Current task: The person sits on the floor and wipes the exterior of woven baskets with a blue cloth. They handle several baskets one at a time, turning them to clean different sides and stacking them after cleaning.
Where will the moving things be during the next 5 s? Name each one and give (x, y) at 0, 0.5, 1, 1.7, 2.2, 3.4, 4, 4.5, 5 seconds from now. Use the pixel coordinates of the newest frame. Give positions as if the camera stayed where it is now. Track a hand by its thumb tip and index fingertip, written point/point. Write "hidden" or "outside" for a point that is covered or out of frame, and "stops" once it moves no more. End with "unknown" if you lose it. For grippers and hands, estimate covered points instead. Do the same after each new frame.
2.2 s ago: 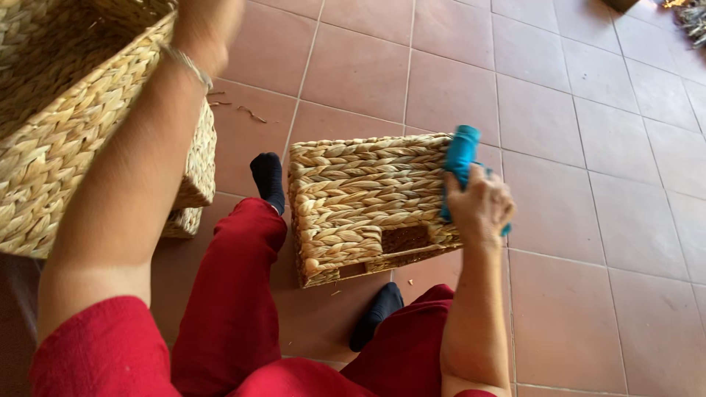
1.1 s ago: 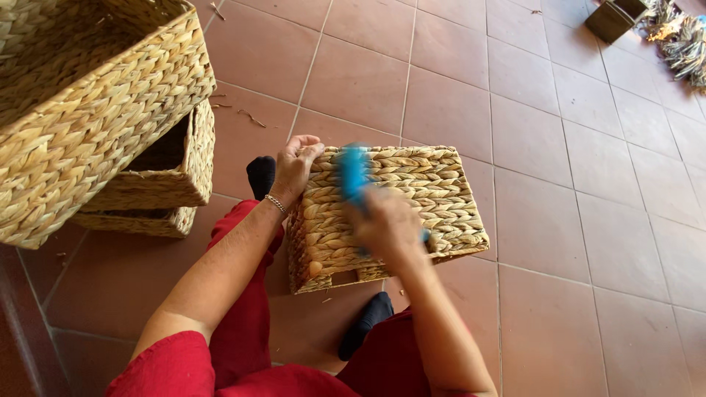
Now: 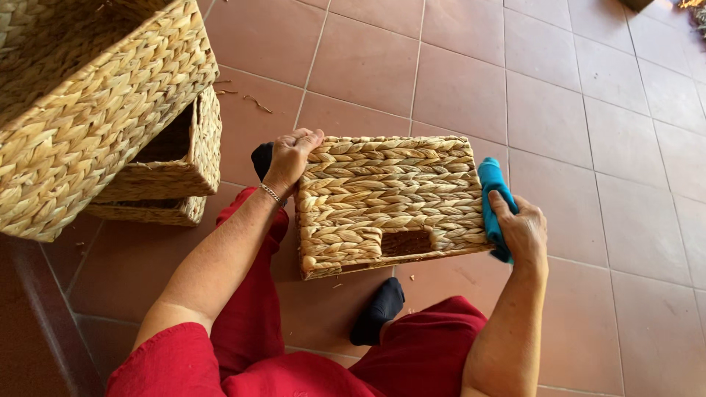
blue cloth: (494, 201) (483, 246) (470, 217) (366, 213) (420, 189) (260, 206) (439, 179) (318, 214) (448, 192)
woven basket with handle cutouts: (392, 203) (374, 208) (349, 200) (361, 207) (357, 218) (368, 217) (357, 219) (362, 215) (363, 213)
left hand: (316, 134)/(322, 145) (294, 174)/(283, 158) (269, 247)/(265, 212) (272, 235)/(293, 232) (266, 223)/(254, 209) (258, 226)/(259, 210) (259, 226)/(253, 213) (263, 220)/(259, 207) (272, 207)/(260, 193)
right hand: (494, 193)/(499, 202) (482, 220)/(473, 227) (467, 224)/(463, 216) (366, 237)/(377, 218) (412, 207)/(425, 187) (281, 228)/(275, 200) (425, 187)/(447, 178) (343, 228)/(335, 209) (434, 199)/(460, 192)

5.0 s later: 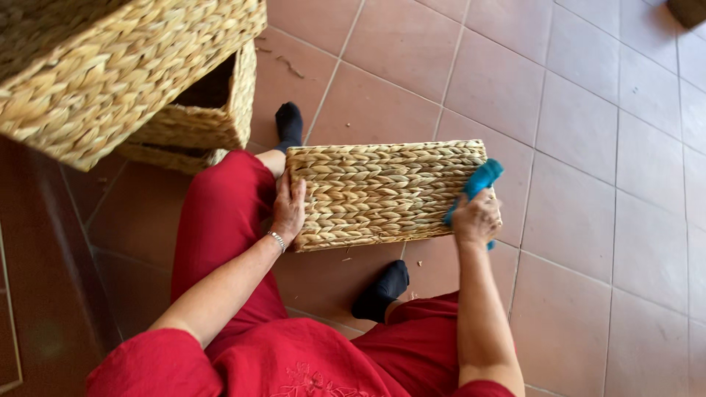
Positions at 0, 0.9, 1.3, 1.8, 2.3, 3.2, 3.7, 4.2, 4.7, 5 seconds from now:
blue cloth: (475, 185) (448, 216) (384, 235) (508, 231) (509, 274) outside (501, 344) outside outside outside
woven basket with handle cutouts: (388, 194) (394, 202) (386, 212) (373, 204) (441, 238) (489, 366) outside outside outside outside
black metal scissors: hidden hidden hidden hidden outside outside outside outside (375, 382) (374, 380)
left hand: (303, 175)/(291, 159) (318, 248)/(290, 203) (289, 216)/(277, 196) (267, 181)/(260, 181) (295, 172)/(276, 148) (388, 306)/(398, 297) (413, 333)/(435, 315) (415, 342)/(465, 328) (415, 342)/(459, 332) (410, 316)/(431, 304)
right hand: (460, 191)/(487, 187) (431, 239)/(445, 222) (384, 255)/(387, 234) (499, 229)/(506, 228) (485, 269)/(488, 259) outside (453, 332)/(480, 328) outside (343, 361)/(361, 375) (345, 376)/(359, 377)

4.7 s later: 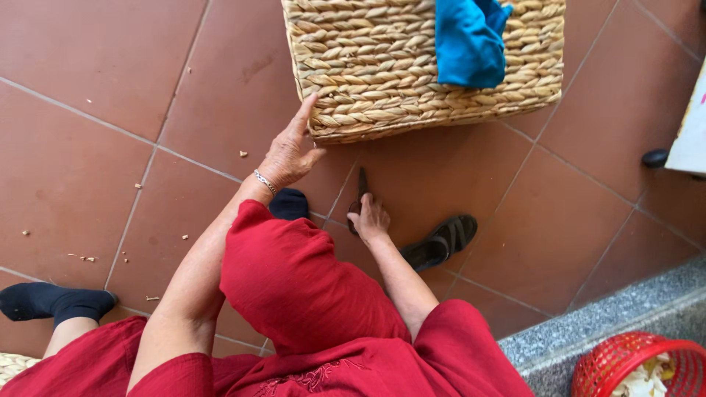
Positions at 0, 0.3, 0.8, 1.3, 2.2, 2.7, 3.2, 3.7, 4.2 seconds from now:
blue cloth: (471, 39) (471, 39) (471, 39) outside outside outside outside outside outside
black metal scissors: (362, 198) (361, 198) (222, 163) (221, 238) (174, 278) stops
left hand: (322, 153)/(312, 93) (292, 150)/(280, 114) (236, 154)/(241, 153) (215, 226)/(217, 225) (105, 240)/(90, 200) outside outside outside outside
right hand: (346, 212)/(363, 194) (361, 209)/(365, 195) (259, 177)/(251, 167) (445, 7)/outside (133, 168)/(109, 96) outside outside outside outside

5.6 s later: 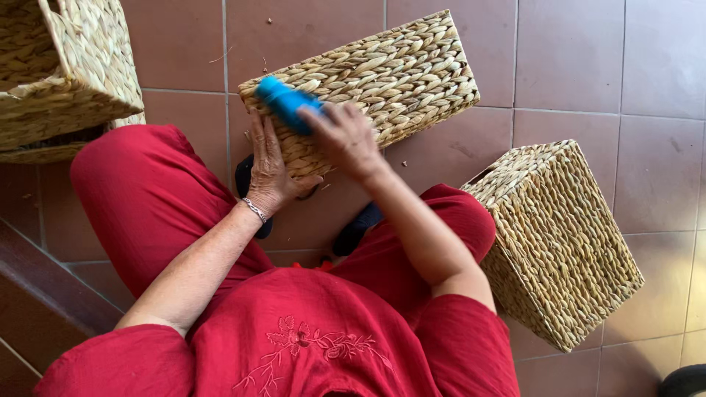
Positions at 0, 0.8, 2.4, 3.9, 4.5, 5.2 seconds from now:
blue cloth: (290, 105) (344, 59) (295, 74) (436, 45) (340, 63) (312, 54)
woven basket with handle cutouts: (364, 94) (365, 91) (376, 70) (369, 71) (374, 71) (375, 66)
left hand: (321, 179)/(266, 115) (317, 167)/(270, 100) (313, 131)/(273, 61) unknown
right hand: (328, 127)/(308, 101) (357, 85)/(355, 55) (304, 115)/(303, 73) (422, 72)/(450, 41) (359, 98)/(356, 58) (327, 90)/(331, 48)

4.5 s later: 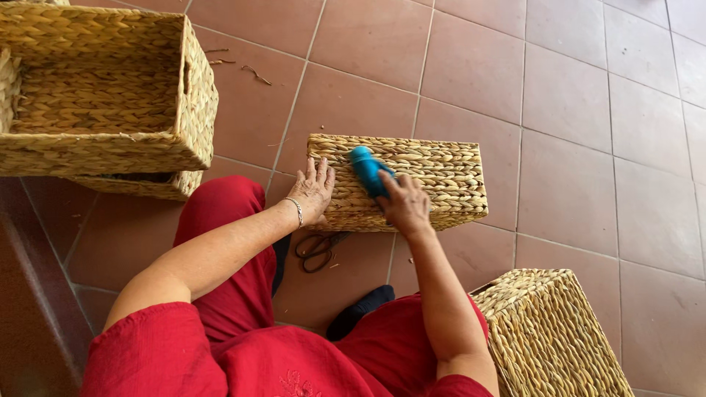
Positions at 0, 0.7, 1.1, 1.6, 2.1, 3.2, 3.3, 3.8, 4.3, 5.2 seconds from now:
blue cloth: (371, 172) (351, 162) (461, 168) (346, 156) (477, 173) (418, 162) (368, 159) (469, 180) (335, 172) (335, 165)
left hand: (325, 222)/(330, 166) (321, 212)/(328, 166) (321, 212)/(330, 166) (324, 213)/(329, 164) (322, 211)/(330, 162) (321, 215)/(322, 158) (323, 212)/(319, 154) (322, 216)/(322, 156) (327, 214)/(318, 156) (331, 209)/(319, 152)
right hand: (381, 201)/(384, 171) (356, 190)/(366, 160) (447, 185)/(469, 167) (354, 183)/(360, 155) (460, 180)/(485, 172) (405, 181)/(422, 169) (365, 184)/(378, 164) (453, 195)/(475, 179) (341, 203)/(348, 175) (339, 194)/(345, 166)

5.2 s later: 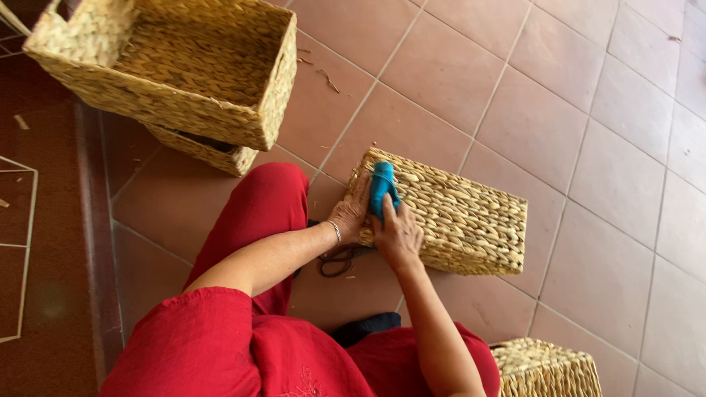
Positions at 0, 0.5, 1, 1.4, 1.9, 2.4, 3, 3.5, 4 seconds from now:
blue cloth: (382, 190) (512, 232) (377, 173) (506, 218) (369, 174) (535, 244) (540, 251) (502, 238) (380, 209)
woven basket with handle cutouts: (441, 212) (437, 210) (442, 207) (429, 205) (441, 210) (440, 213) (444, 208) (422, 246) (426, 249)
left hand: (364, 230)/(370, 174) (361, 231)/(375, 177) (366, 217)/(365, 164) (362, 222)/(364, 164) (371, 216)/(359, 168) (365, 233)/(358, 178) (376, 222)/(361, 185) (382, 215)/(358, 208) (369, 271)/(351, 211)
right hand: (377, 218)/(391, 194) (497, 238)/(522, 236) (375, 202)/(386, 177) (492, 227)/(514, 222) (369, 200)/(383, 179) (523, 249)/(546, 248) (553, 245)/(549, 237) (491, 236)/(508, 232) (385, 233)/(394, 212)

